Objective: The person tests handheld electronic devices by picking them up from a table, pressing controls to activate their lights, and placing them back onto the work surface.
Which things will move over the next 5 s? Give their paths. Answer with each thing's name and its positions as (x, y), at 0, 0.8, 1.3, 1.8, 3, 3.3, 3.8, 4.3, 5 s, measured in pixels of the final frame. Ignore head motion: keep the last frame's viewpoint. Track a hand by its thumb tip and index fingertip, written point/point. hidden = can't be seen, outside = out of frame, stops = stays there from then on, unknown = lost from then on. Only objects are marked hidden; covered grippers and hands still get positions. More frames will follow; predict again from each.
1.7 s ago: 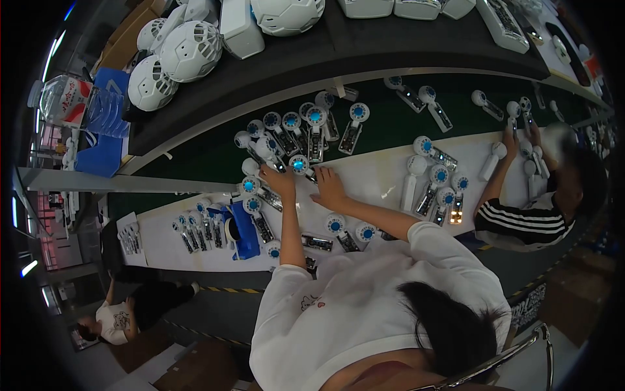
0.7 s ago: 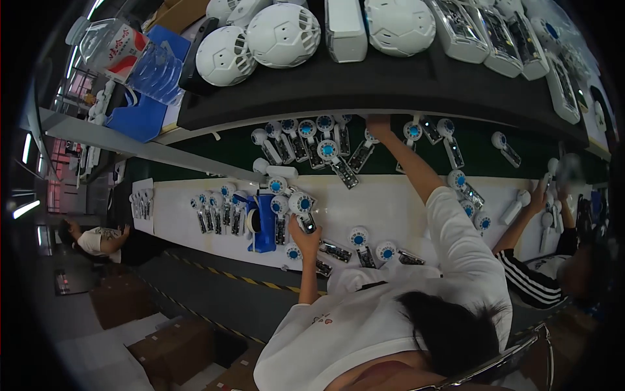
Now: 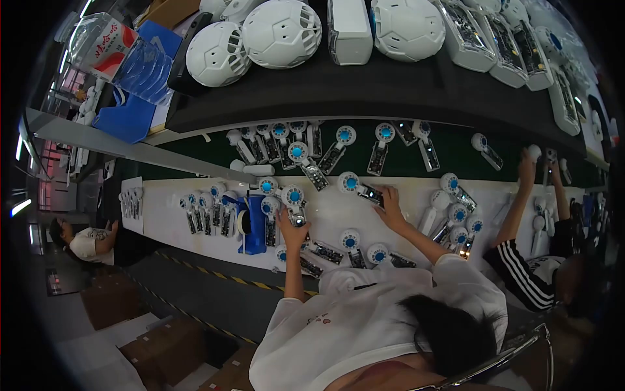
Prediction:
white handheld fan with blue center: (295, 205) (315, 208) (307, 209) (319, 246) (319, 246) (319, 246) (319, 246) (319, 246) (312, 241)
white handheld fan with blue center: (359, 188) (372, 198) stops
white handheld fan with blue center: (403, 132) (374, 119) (379, 216) (369, 223) stops
white handheld fan with blue center: (426, 145) (426, 145) (426, 145) (426, 145) (426, 145) (426, 145) (426, 145) (286, 153) (319, 195)
white handheld fan with blue center: (307, 164) (307, 164) (307, 164) (307, 164) (239, 188) (232, 181) (309, 131) stops
white handheld fan with blue center: (270, 188) (270, 188) (270, 188) (270, 188) (256, 206) (250, 203) (339, 138) (280, 139) (280, 139)
white handheld fan with blue center: (303, 262) (303, 262) (303, 262) (276, 266) (281, 255) (284, 251) (284, 246) (287, 246) (290, 256)
white handheld fan with blue center: (324, 251) (324, 251) (324, 251) (324, 251) (301, 251) (303, 249) (296, 247) (297, 248) (297, 256)
left hand: (308, 224)/(286, 206) (326, 232)/(311, 208) (318, 233)/(298, 212) (296, 269)/(274, 260) (314, 265)/(304, 253) (311, 264)/(299, 253) (306, 261)/(302, 252) (310, 260)/(300, 251) (310, 271)/(295, 254)
right hand: (376, 207)/(378, 188) (377, 136)/(388, 123) (393, 227)/(394, 211) (384, 231)/(383, 214) (289, 211)/(282, 195) (302, 203)/(302, 183) (351, 135)/(366, 117) (309, 178)/(314, 152) (322, 257)/(324, 240)

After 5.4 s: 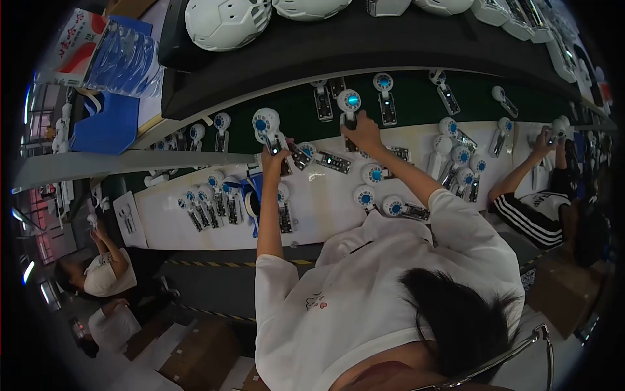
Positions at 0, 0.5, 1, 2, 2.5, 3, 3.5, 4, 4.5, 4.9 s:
white handheld fan with blue center: (350, 112) (371, 106) (366, 107) (452, 245) (459, 255) (478, 285) (489, 284) (482, 235) (428, 113) (424, 99)
white handheld fan with blue center: (270, 137) (280, 122) (205, 155) (205, 155) (205, 155) (205, 155) (205, 155) (205, 155) (205, 155) hidden
white handheld fan with blue center: (269, 131) (269, 122) (311, 181) (446, 286) (456, 297) (462, 306) (455, 283) (441, 227) (435, 117) (419, 92)
left hand: (286, 152)/(285, 142) (269, 110)/(267, 110) (320, 178)/(314, 163) (382, 232)/(383, 202) (389, 233)/(386, 202) (387, 231)/(384, 200) (384, 227)/(383, 194) (380, 206)/(375, 174) (372, 128)/(363, 112) (360, 117)/(351, 107)
right hand: (342, 129)/(358, 120) (368, 114)/(385, 102) (364, 123)/(361, 120) (422, 225)/(416, 197) (422, 224)/(417, 197) (425, 227)/(420, 196) (423, 220)/(415, 186) (415, 200)/(407, 175) (398, 126)/(394, 120) (392, 113)/(390, 107)

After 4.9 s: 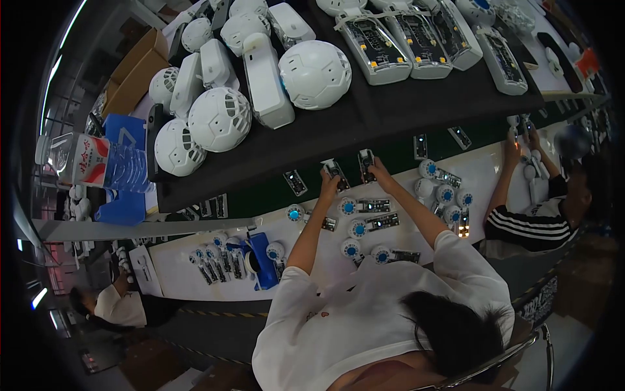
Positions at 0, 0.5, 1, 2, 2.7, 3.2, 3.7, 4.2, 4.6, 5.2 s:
white handheld fan with blue center: (366, 164) (367, 156) (243, 202) stops
white handheld fan with blue center: (335, 173) (319, 175) (212, 214) stops
white handheld fan with blue center: (295, 182) (295, 182) (264, 183) (303, 257) (322, 322) (331, 366) (337, 345) (323, 250) (300, 197) (304, 180)
white handheld fan with blue center: (420, 147) (420, 147) (420, 147) (354, 208) (360, 254) (366, 287) (369, 290) (373, 222) (369, 179) (365, 159)
left hand: (338, 177)/(331, 168) (320, 165)/(305, 156) (278, 187)/(259, 188) (329, 240)/(325, 216) (339, 253)/(331, 227) (339, 256)/(326, 228) (343, 259)/(335, 228) (333, 220)/(322, 200) (313, 191)/(303, 183) (306, 178)/(291, 172)
right hand: (368, 168)/(366, 162) (367, 162)/(372, 146) (372, 226)/(369, 196) (368, 220)/(361, 206) (371, 243)/(363, 224) (375, 247)/(368, 226) (379, 245)/(370, 218) (380, 206)/(376, 193) (379, 180)/(379, 171) (368, 160)/(375, 147)

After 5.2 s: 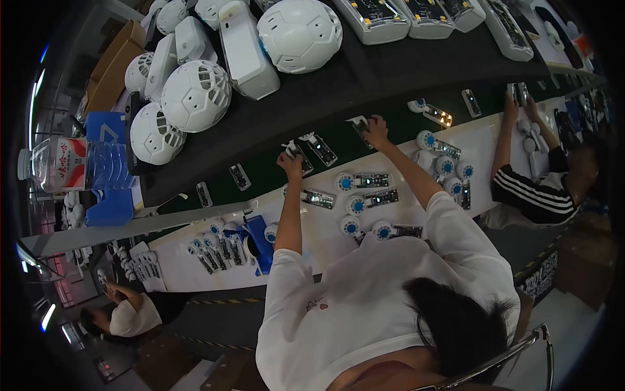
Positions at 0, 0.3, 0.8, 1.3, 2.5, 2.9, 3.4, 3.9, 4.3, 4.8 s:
white handheld fan with blue center: (362, 181) (354, 182) (373, 168) (381, 211) (400, 267) (387, 257) (372, 205) (349, 143) (338, 140) (313, 152)
white handheld fan with blue center: (298, 156) (272, 179) stops
white handheld fan with blue center: (362, 130) (253, 178) stops
white handheld fan with blue center: (319, 148) (307, 147) (305, 187) (349, 275) (373, 294) (361, 280) (334, 235) (278, 176) (279, 159) (237, 248)
white handheld fan with blue center: (431, 111) (431, 111) (431, 111) (431, 111) (431, 111) (431, 111) (431, 111) (431, 111) (431, 111) (285, 157)
white handheld fan with blue center: (471, 103) (471, 103) (471, 103) (471, 103) (471, 103) (471, 103) (471, 103) (471, 103) (471, 103) (353, 128)
left hand: (300, 156)/(285, 151) (319, 150)/(296, 142) (317, 161)/(305, 158) (341, 211)/(335, 192) (351, 218)/(343, 195) (347, 219)/(339, 194) (334, 195)/(328, 180) (302, 164)/(292, 162) (292, 156)/(279, 157) (317, 152)/(288, 164)
right hand: (364, 134)/(370, 120) (368, 187)/(360, 168) (366, 182)/(371, 169) (384, 203)/(373, 183) (386, 214)/(376, 184) (384, 215)/(371, 184) (372, 188)/(364, 172) (358, 146)/(357, 136) (333, 135)/(340, 127) (350, 139)/(361, 126)

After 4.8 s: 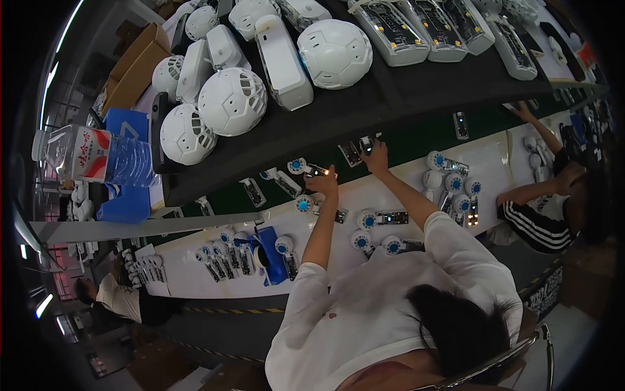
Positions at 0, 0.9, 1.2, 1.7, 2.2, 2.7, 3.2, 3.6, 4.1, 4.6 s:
white handheld fan with blue center: (309, 169) (383, 279) (396, 325) (409, 344) outside (402, 326) (387, 292) (380, 277) (366, 250) (343, 200)
white handheld fan with blue center: (369, 145) (406, 246) (421, 295) (430, 307) (442, 319) (422, 288) (415, 278) (411, 268) (402, 252) (387, 204)
left hand: (330, 167)/(302, 178) (355, 218)/(343, 196) (359, 227)/(348, 202) (363, 228)/(349, 202) (364, 231)/(350, 199) (361, 228)/(350, 201) (361, 227)/(350, 203) (359, 230)/(349, 203) (359, 231)/(346, 203) (346, 203)/(336, 184)
right hand: (363, 155)/(374, 143) (388, 213)/(383, 197) (395, 226)/(389, 199) (397, 229)/(393, 201) (400, 227)/(394, 197) (396, 224)/(389, 195) (394, 224)/(390, 195) (394, 227)/(388, 196) (393, 228)/(387, 195) (384, 201)/(379, 181)

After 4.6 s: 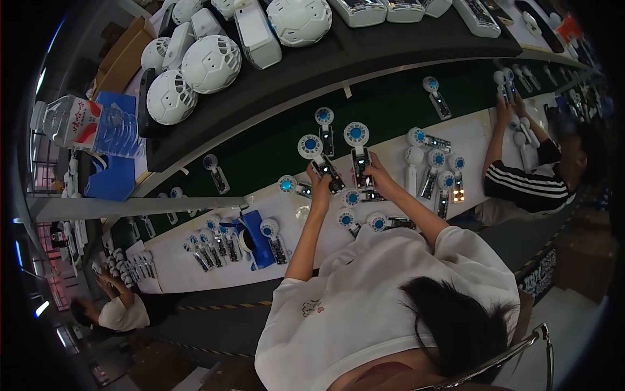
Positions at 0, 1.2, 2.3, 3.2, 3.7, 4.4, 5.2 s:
white handheld fan with blue center: (362, 196) (362, 196) (357, 167) (359, 173) (360, 169) (360, 152) (360, 138)
white handheld fan with blue center: (319, 161) (271, 144) (211, 191) stops
white handheld fan with blue center: (359, 153) (278, 161) stops
white handheld fan with blue center: (325, 130) (325, 130) (316, 179) (325, 184) (324, 179) (326, 177) (326, 148)
left hand: (328, 177)/(317, 160) (290, 146)/(269, 142) (331, 194)/(323, 170) (335, 196)/(323, 172) (334, 194)/(323, 170) (336, 194)/(327, 172) (340, 158)/(327, 147)
right hand: (364, 172)/(359, 154) (363, 170)/(360, 153) (365, 184)/(354, 164) (367, 192)/(356, 166) (369, 190)/(358, 163) unknown

